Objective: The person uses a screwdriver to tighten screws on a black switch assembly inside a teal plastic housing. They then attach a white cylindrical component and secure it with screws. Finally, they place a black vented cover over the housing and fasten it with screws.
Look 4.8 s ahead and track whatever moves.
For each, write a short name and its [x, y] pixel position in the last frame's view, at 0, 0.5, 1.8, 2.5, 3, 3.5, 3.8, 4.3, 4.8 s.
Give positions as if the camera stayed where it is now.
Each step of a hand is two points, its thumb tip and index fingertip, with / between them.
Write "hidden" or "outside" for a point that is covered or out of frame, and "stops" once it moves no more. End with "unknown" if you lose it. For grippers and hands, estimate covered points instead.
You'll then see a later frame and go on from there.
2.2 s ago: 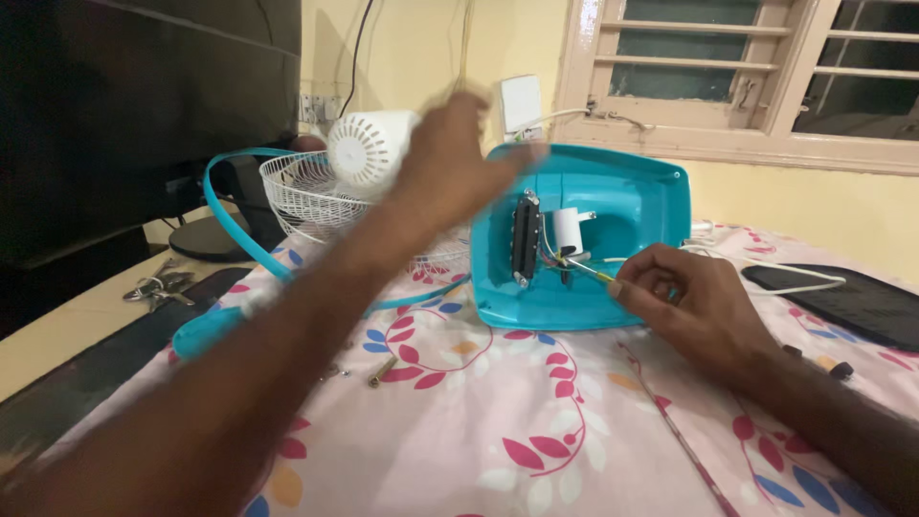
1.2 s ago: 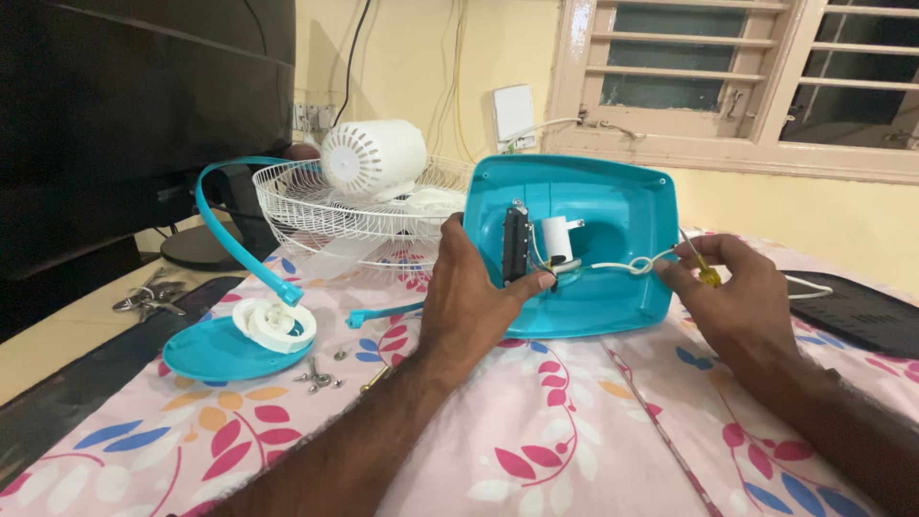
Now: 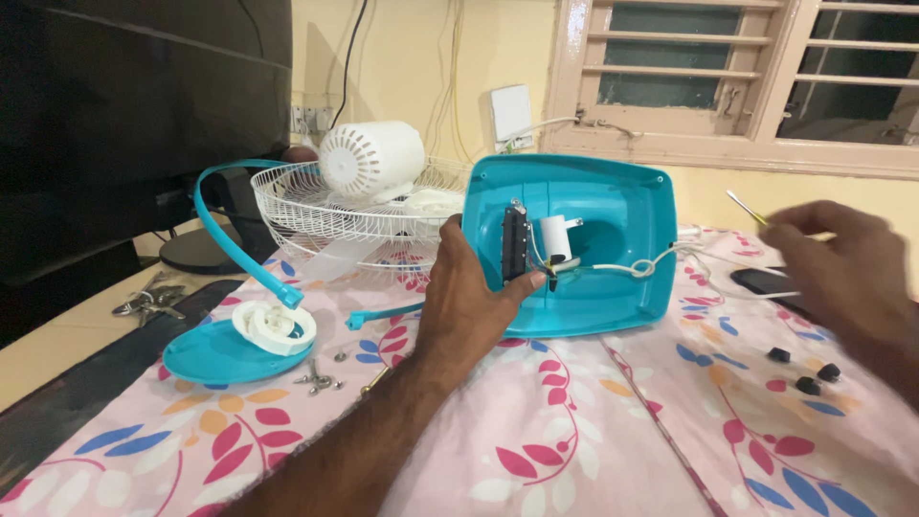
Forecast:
yellow-handled screwdriver: [761, 221] [828, 348] stops
black rubber foot: [778, 355] [778, 355] [774, 336] [763, 353] stops
black rubber foot: [829, 373] [829, 373] [829, 373] [829, 373] [829, 372] [773, 353] [734, 347] [732, 344] [741, 343]
right hand: [775, 239]/[779, 234] [792, 319]/[788, 310] [784, 342]/[777, 335] [781, 334]/[781, 326] [857, 381]/[825, 368] [792, 363]/[778, 349] [740, 345]/[739, 339] [736, 340]/[725, 342] [747, 340]/[741, 342]

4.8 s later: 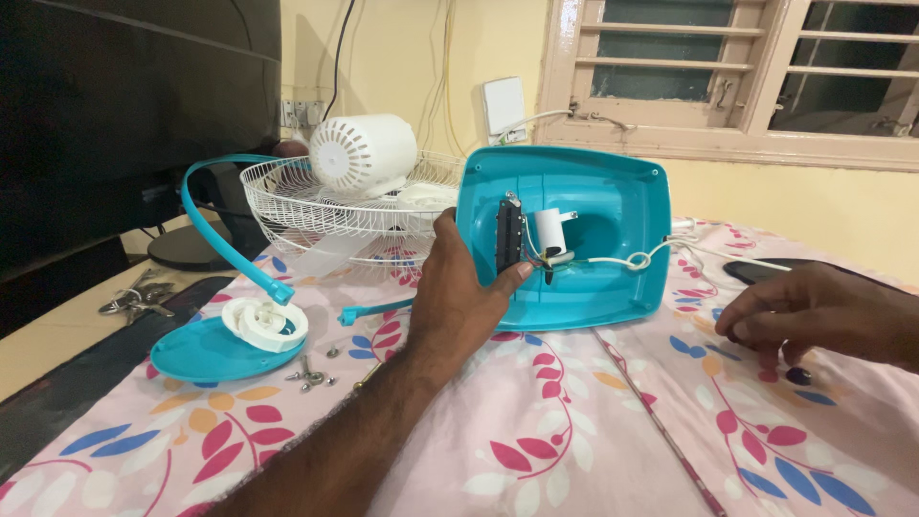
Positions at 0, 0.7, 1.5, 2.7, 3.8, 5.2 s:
black vented cover: [775, 270] [775, 270] [775, 270] [775, 270] [807, 282] [749, 95]
black rubber foot: [734, 333] [737, 354] [725, 343] stops
black rubber foot: [798, 376] [798, 376] [807, 375] [739, 358] stops
right hand: [740, 330]/[734, 331] [750, 348]/[730, 347] [817, 380]/[806, 369] [742, 348]/[749, 352] [823, 323]/[829, 317] [832, 68]/[831, 87]

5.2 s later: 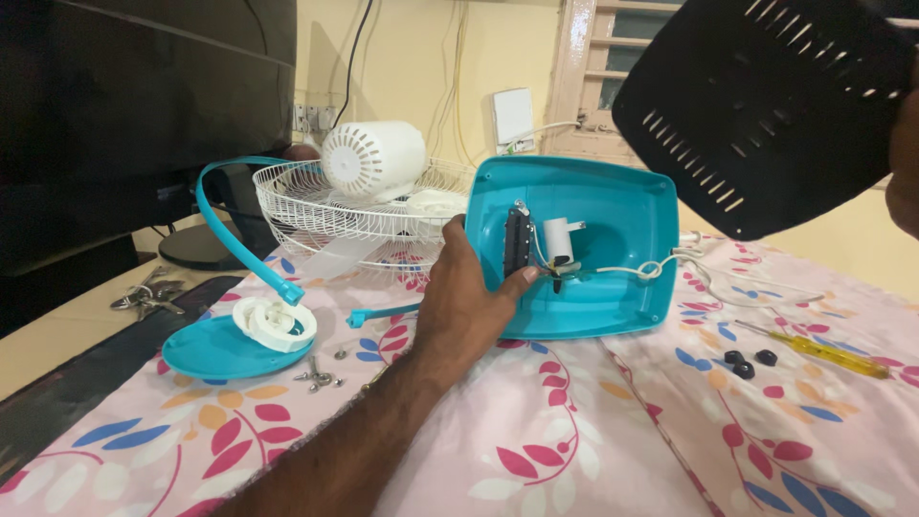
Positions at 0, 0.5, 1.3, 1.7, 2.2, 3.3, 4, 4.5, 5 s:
teal plastic fan base housing: [572, 248] [557, 291] [488, 188] [486, 168] [483, 173] [572, 160] [494, 162] [492, 165] [486, 162]
black vented cover: [764, 112] [657, 196] [604, 255] [590, 249] [587, 250] [578, 253] [582, 252] stops
left hand: [535, 273]/[471, 221] [485, 220]/[463, 213] [495, 225]/[479, 226] [497, 220]/[461, 210] [514, 242]/[462, 229] [535, 266]/[464, 228] [538, 265]/[468, 228] [539, 265]/[468, 228] [536, 262]/[453, 209]
right hand: [847, 87]/[845, 105] [779, 130]/[739, 152] [679, 162]/[677, 159] [676, 154]/[677, 151] [668, 154]/[670, 152] [655, 250]/[688, 215] [656, 260]/[697, 223] [659, 256]/[699, 230] [664, 249]/[702, 228]

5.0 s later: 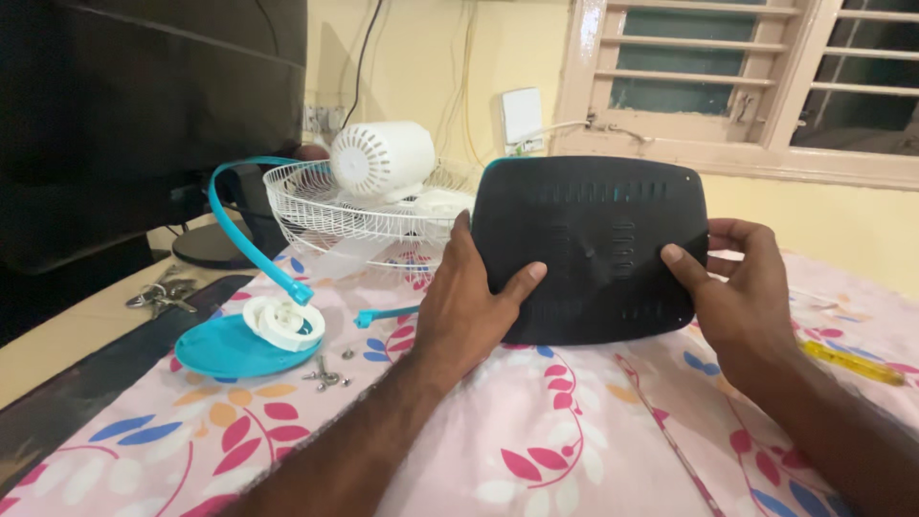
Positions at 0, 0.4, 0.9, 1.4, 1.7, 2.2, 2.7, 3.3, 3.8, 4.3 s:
teal plastic fan base housing: [492, 165] [489, 171] [561, 293] [491, 219] [489, 210] [491, 204] [541, 337] hidden hidden hidden
black vented cover: [590, 250] [593, 249] [645, 195] [608, 237] [602, 245] [597, 248] [590, 242] [587, 246] stops
left hand: [541, 265]/[459, 211] [544, 275]/[455, 200] [551, 254]/[462, 216] [537, 275]/[468, 213] [534, 280]/[470, 210] [533, 283]/[473, 209] [530, 273]/[482, 209] [523, 276]/[476, 208] [521, 278]/[469, 211] [516, 273]/[475, 208]
right hand: [671, 254]/[710, 233] [682, 249]/[709, 232] [725, 248]/[733, 242] [705, 240]/[721, 228] [700, 239]/[717, 228] [689, 244]/[701, 242] [683, 239]/[700, 241] [681, 243]/[697, 244] [679, 245]/[693, 243] [675, 233]/[659, 220]

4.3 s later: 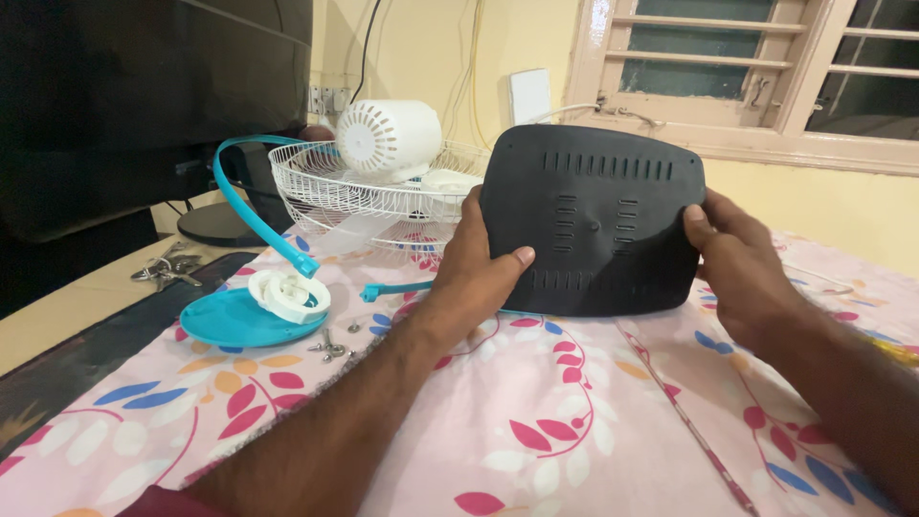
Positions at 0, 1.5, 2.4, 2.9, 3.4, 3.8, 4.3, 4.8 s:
left hand: [526, 248]/[485, 182] [526, 226]/[482, 192] [512, 214]/[470, 193] [522, 224]/[469, 191] [526, 229]/[510, 225] [519, 225]/[513, 221] [521, 233]/[505, 222] [514, 237]/[509, 230]
right hand: [690, 208]/[673, 196] [693, 221]/[691, 196] [680, 241]/[673, 195] [670, 244]/[667, 208] [670, 236]/[673, 206] [690, 230]/[673, 197] [706, 217]/[707, 190] [692, 199]/[678, 190]

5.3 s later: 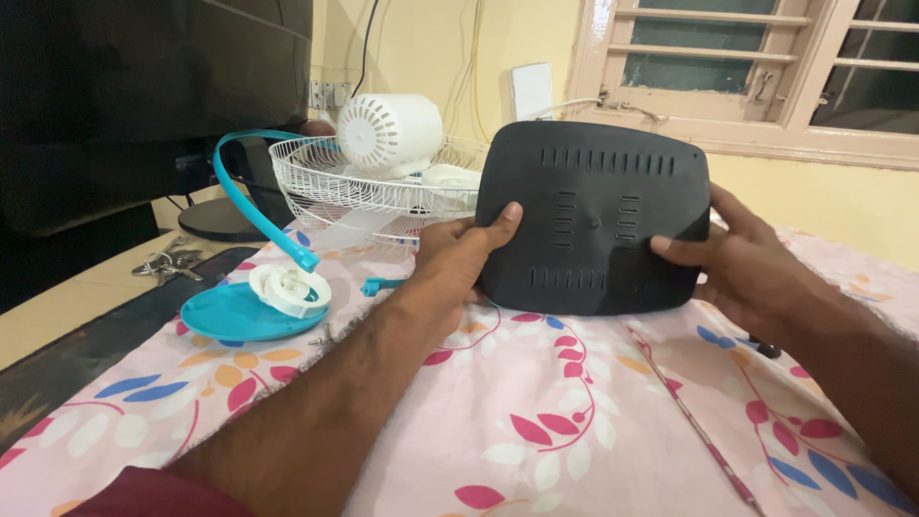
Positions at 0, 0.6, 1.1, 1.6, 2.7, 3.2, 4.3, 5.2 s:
black vented cover: [593, 220] [580, 216] [595, 215] [588, 196] [598, 217] [599, 218] [592, 226] [596, 220]
black rubber foot: [756, 336] [756, 336] [756, 336] [756, 336] [756, 336] [760, 339] [527, 135] [525, 122]
left hand: [515, 213]/[516, 234] [508, 221]/[507, 228] [518, 217]/[520, 236] [506, 197]/[499, 242] [519, 218]/[493, 231] [520, 220]/[493, 234] [521, 213]/[502, 230] [519, 214]/[502, 224]
right hand: [660, 243]/[678, 183] [645, 251]/[660, 187] [657, 243]/[680, 189] [659, 225]/[690, 179] [773, 305]/[767, 303] [765, 338]/[757, 336] [530, 142]/[528, 134] [525, 134]/[509, 129]

